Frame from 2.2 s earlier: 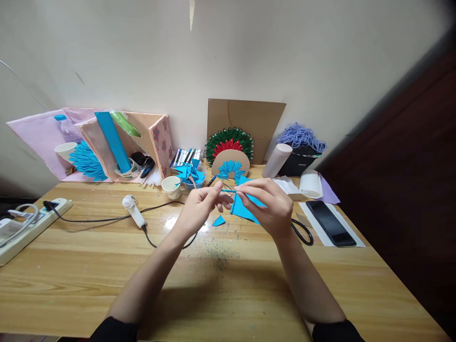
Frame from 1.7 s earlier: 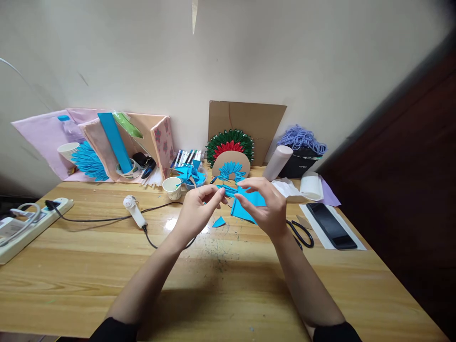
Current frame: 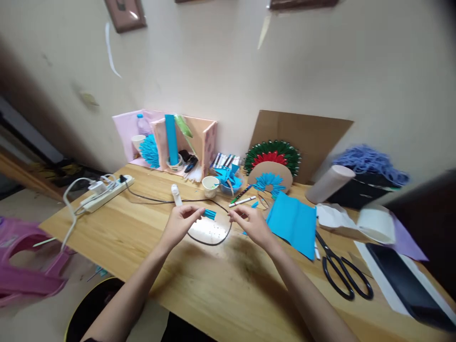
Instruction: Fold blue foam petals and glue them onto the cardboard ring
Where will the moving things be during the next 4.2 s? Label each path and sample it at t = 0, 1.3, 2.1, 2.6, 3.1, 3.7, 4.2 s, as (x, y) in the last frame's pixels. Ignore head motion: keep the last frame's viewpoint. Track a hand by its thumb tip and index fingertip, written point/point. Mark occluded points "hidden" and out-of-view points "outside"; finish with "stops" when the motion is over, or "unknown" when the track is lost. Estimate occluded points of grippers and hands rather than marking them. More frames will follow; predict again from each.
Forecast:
folded blue foam petal: (209, 215) (167, 216) stops
white hot glue gun: (177, 197) (187, 218) stops
left hand: (206, 209)/(205, 216) (164, 212)/(164, 215) stops
right hand: (230, 212)/(228, 217) (186, 226)/(186, 231) stops

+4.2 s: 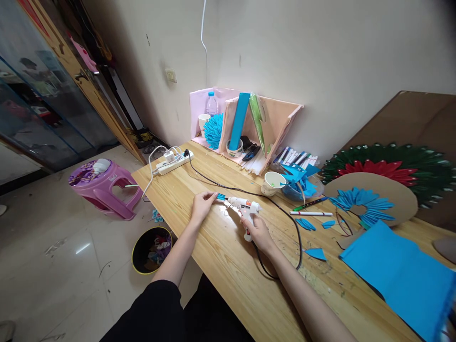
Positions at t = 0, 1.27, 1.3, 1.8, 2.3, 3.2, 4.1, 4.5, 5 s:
folded blue foam petal: (221, 197) (223, 197) (222, 197) (216, 189) (323, 177) outside outside outside outside
white hot glue gun: (245, 208) (245, 208) (245, 208) (239, 186) (243, 186) (253, 185) stops
left hand: (219, 193)/(218, 195) (221, 194)/(221, 196) (221, 194)/(221, 196) (212, 186)/(212, 188) (322, 169)/(313, 171) outside/(455, 201) outside/(455, 205) outside outside/(447, 211)
right hand: (242, 216)/(241, 222) (242, 216)/(239, 220) (242, 216)/(239, 220) (234, 193)/(233, 195) (279, 187)/(274, 181) outside outside outside outside

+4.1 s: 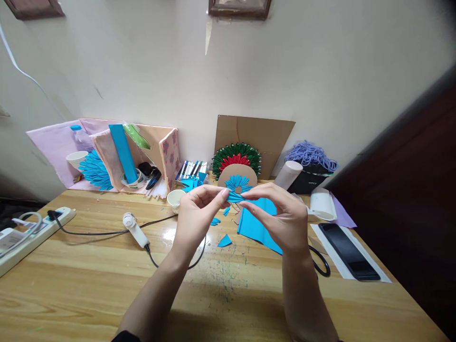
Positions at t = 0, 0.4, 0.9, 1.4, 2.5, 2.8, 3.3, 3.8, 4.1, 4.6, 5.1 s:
folded blue foam petal: (235, 197) (236, 198) (235, 195) (234, 197) (227, 195) (221, 189) hidden hidden hidden hidden (218, 221)
triangular blue foam petal: (225, 241) (225, 241) (225, 241) (225, 241) (225, 241) (225, 241) (225, 241) (225, 241) (235, 229) (233, 202) (232, 201)
left hand: (230, 192)/(230, 192) (231, 193)/(231, 194) (228, 189)/(226, 199) (225, 193)/(224, 202) (221, 187)/(221, 197) (216, 182)/(216, 190) (218, 210)/(218, 209) (223, 239)/(228, 236) (234, 230)/(232, 232) (234, 205)/(233, 207) (234, 199)/(235, 202)
right hand: (243, 202)/(243, 197) (245, 200)/(245, 198) (246, 200)/(245, 199) (246, 201)/(245, 201) (241, 202)/(244, 204) (265, 187)/(262, 189) (276, 180)/(277, 181) (274, 184)/(273, 184) (251, 201)/(250, 200) (238, 204)/(238, 207) (239, 200)/(238, 202)

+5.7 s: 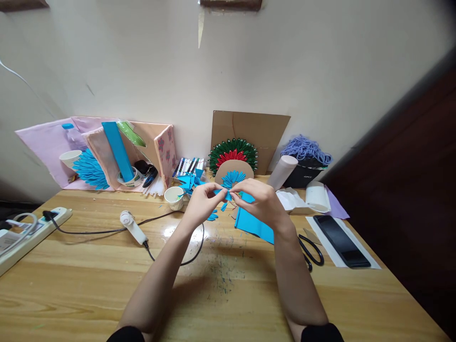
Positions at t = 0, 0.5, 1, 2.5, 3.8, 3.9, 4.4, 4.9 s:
left hand: (229, 191)/(231, 193) (231, 189)/(233, 191) (230, 191)/(231, 189) (232, 189)/(234, 193) (227, 186)/(234, 189) (223, 180)/(230, 188) (228, 185)/(231, 193) (229, 188)/(230, 191)
right hand: (234, 194)/(231, 195) (235, 192)/(231, 191) (237, 191)/(234, 194) (238, 192)/(234, 194) (242, 190)/(240, 191) (244, 188)/(241, 188) (239, 193)/(234, 191) (237, 192)/(232, 195)

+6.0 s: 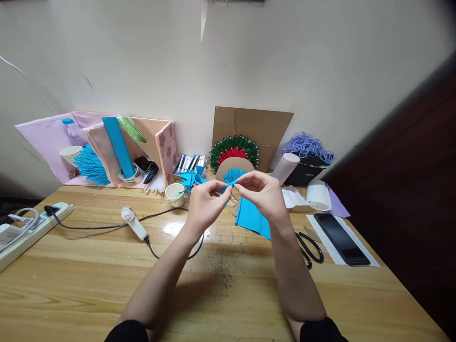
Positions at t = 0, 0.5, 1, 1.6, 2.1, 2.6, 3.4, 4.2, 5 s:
triangular blue foam petal: (232, 184) (232, 185) (232, 187) (228, 197) (215, 202) (215, 202) (221, 192) (227, 184) (237, 186)
left hand: (234, 188)/(233, 191) (229, 189)/(229, 196) (231, 189)/(229, 196) (222, 181)/(223, 181) (216, 178)/(217, 177) (211, 176)/(209, 178) (199, 169)/(208, 179) (225, 185)/(227, 181) (233, 187)/(233, 187)
right hand: (235, 186)/(238, 183) (235, 185)/(250, 184) (232, 188)/(246, 180) (234, 196)/(227, 177) (219, 204)/(213, 176) (220, 204)/(214, 175) (228, 191)/(224, 171) (231, 185)/(229, 171) (246, 185)/(242, 177)

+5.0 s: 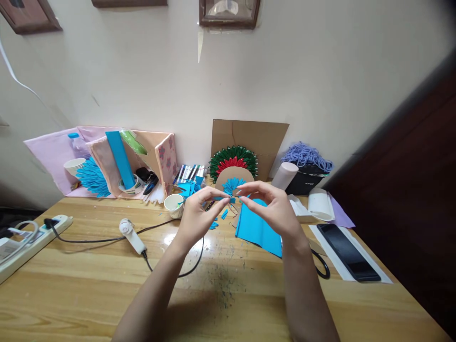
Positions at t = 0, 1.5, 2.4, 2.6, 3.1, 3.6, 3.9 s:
triangular blue foam petal: (233, 199) (227, 200) (223, 198) (223, 197) (219, 196) (223, 196) (223, 196)
left hand: (229, 200)/(229, 200) (227, 199)/(233, 208) (224, 192)/(228, 203) (223, 194)/(230, 201) (215, 185)/(229, 199) (223, 193)/(227, 201) (231, 202)/(230, 197)
right hand: (242, 197)/(238, 190) (235, 203)/(230, 205) (228, 200)/(225, 197) (226, 199)/(226, 198) (231, 199)/(225, 197) (232, 202)/(226, 200) (234, 198)/(232, 198)

